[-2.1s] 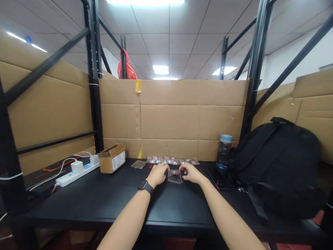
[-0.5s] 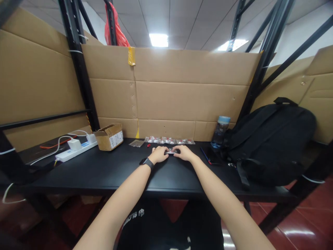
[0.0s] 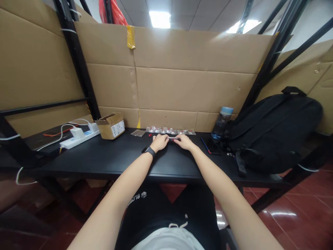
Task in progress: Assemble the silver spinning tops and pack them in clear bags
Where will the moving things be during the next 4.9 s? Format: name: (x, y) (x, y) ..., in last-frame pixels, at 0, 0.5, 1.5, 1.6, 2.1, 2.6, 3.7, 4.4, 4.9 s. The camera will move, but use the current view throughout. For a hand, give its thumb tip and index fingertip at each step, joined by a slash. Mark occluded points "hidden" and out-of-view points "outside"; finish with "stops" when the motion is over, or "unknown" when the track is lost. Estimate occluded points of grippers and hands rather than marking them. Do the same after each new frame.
silver spinning top disc: hidden hidden hidden (186, 139) (184, 140) (183, 140) (172, 134) (171, 136) (169, 137)
red spinning top stem: (150, 135) (150, 135) hidden hidden hidden hidden (169, 135) hidden hidden
left hand: (168, 140)/(169, 140) (168, 138)/(167, 135) (152, 139)/(152, 137) (152, 140)/(152, 139) (154, 139)/(155, 137) (156, 137)/(156, 137) (168, 136)/(168, 136) (170, 138)/(170, 139) (167, 139)/(168, 140)
right hand: (174, 141)/(173, 141) (173, 142)/(172, 138) (183, 141)/(184, 137) (185, 142)/(184, 138) (185, 143)/(185, 138) (182, 142)/(182, 137) (173, 137)/(174, 133) (172, 142)/(171, 134) (169, 142)/(170, 137)

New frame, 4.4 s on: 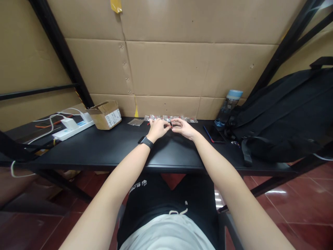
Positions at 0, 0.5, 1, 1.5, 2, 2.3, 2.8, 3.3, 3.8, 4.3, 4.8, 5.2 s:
silver spinning top disc: (171, 125) (169, 126) (171, 126) (171, 128) (173, 131) stops
silver spinning top disc: hidden hidden hidden hidden hidden hidden (186, 129) (185, 130) (185, 131) (174, 124) stops
red spinning top stem: hidden hidden hidden (149, 125) (149, 125) (149, 125) (156, 124) (164, 123) (176, 130) (173, 122) stops
left hand: (170, 127)/(170, 128) (168, 127)/(169, 129) (170, 126)/(168, 127) (168, 129)/(171, 123) (172, 132)/(171, 131) (169, 131)/(169, 129) (152, 128)/(154, 128) (163, 125)/(165, 124) (176, 131)/(177, 132) (171, 124)/(172, 125) stops
right hand: (172, 131)/(172, 122) (169, 132)/(170, 126) (170, 126)/(171, 127) (173, 129)/(173, 130) (173, 129)/(173, 130) (174, 130)/(174, 131) (187, 131)/(187, 126) (185, 134)/(183, 129) (187, 136)/(183, 130) (174, 130)/(173, 119) stops

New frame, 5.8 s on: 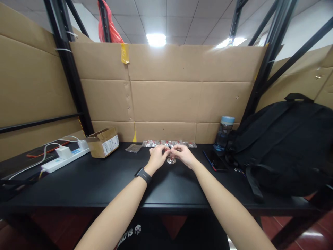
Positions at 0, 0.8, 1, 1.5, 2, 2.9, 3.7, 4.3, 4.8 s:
silver spinning top disc: (171, 161) (171, 161) (171, 161) (170, 161) (172, 159) (175, 153) (168, 156) (171, 156) (174, 155)
silver spinning top disc: (171, 152) (173, 157) (172, 157) (165, 159) (162, 160) (162, 149) (165, 155) hidden hidden
red spinning top stem: hidden hidden hidden (172, 158) (173, 156) (175, 147) (171, 152) (168, 156) (170, 155)
red spinning top stem: (170, 151) (171, 154) (171, 154) (165, 157) (165, 154) (165, 149) hidden hidden hidden
small clear zip bag: (133, 148) (133, 148) (133, 148) (133, 148) (133, 148) (133, 148) (133, 148) (133, 148) (142, 154)
left hand: (168, 151)/(169, 152) (173, 151)/(174, 148) (173, 157)/(174, 155) (165, 157)/(166, 158) (161, 157)/(162, 159) (165, 150)/(164, 150) (167, 155)/(167, 155) (144, 154)/(141, 151) (142, 155)/(139, 154)
right hand: (171, 150)/(171, 150) (171, 156)/(173, 159) (173, 155)/(174, 157) (171, 159)/(172, 156) (174, 158)/(173, 158) (171, 150)/(174, 151) (168, 156)/(166, 150) (169, 157)/(168, 149) (172, 156)/(171, 150)

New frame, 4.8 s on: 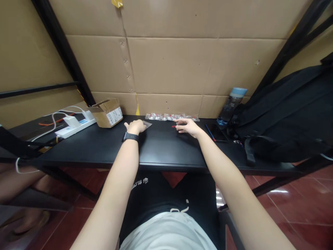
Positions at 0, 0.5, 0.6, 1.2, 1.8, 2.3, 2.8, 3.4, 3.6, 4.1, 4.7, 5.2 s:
red spinning top stem: (174, 126) (174, 127) (175, 127) (181, 125) (180, 130) hidden hidden hidden hidden hidden hidden hidden
small clear zip bag: (146, 125) (157, 128) (160, 129) (171, 133) (172, 132) (173, 130) (173, 130) (172, 129) (172, 130) (172, 127) (171, 128) (172, 131)
right hand: (176, 128)/(175, 122) (176, 128)/(175, 122) (176, 128)/(175, 122) (176, 131)/(175, 123) (176, 137)/(176, 131) (173, 135)/(175, 130) (175, 133)/(175, 130) (174, 131)/(176, 129) (173, 131)/(176, 129) (172, 130)/(175, 127) (170, 130)/(173, 125) (174, 134)/(172, 126)

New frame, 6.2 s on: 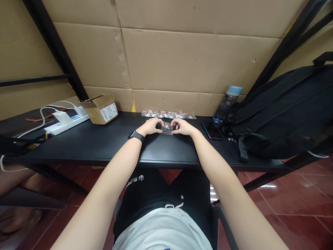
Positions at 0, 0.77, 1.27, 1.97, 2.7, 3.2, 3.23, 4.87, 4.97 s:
small clear zip bag: (167, 128) (170, 126) (169, 123) (168, 126) (168, 126) (168, 124) (168, 123) hidden (190, 116)
left hand: (161, 132)/(163, 127) (166, 126)/(165, 127) (164, 123)/(163, 125) (163, 125)/(162, 128) (161, 128)/(167, 127) (165, 126)/(164, 125) (165, 125)/(164, 125) (169, 130)/(170, 130) (169, 130)/(170, 130)
right hand: (174, 133)/(172, 127) (176, 134)/(172, 124) (173, 127)/(173, 125) (174, 125)/(175, 128) (173, 129)/(167, 126) (171, 123)/(170, 124) (171, 123)/(170, 124) unknown

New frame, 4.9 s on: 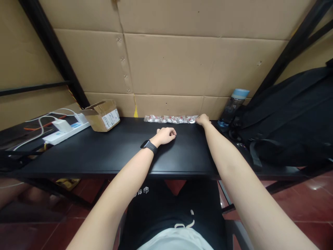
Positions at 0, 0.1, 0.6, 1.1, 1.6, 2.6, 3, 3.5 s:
left hand: (174, 136)/(175, 136) (174, 136)/(175, 136) (164, 134)/(166, 129) (163, 136)/(163, 130) (160, 136)/(162, 130) (155, 126)/(156, 121) (154, 117)/(151, 118) (154, 114)/(153, 115)

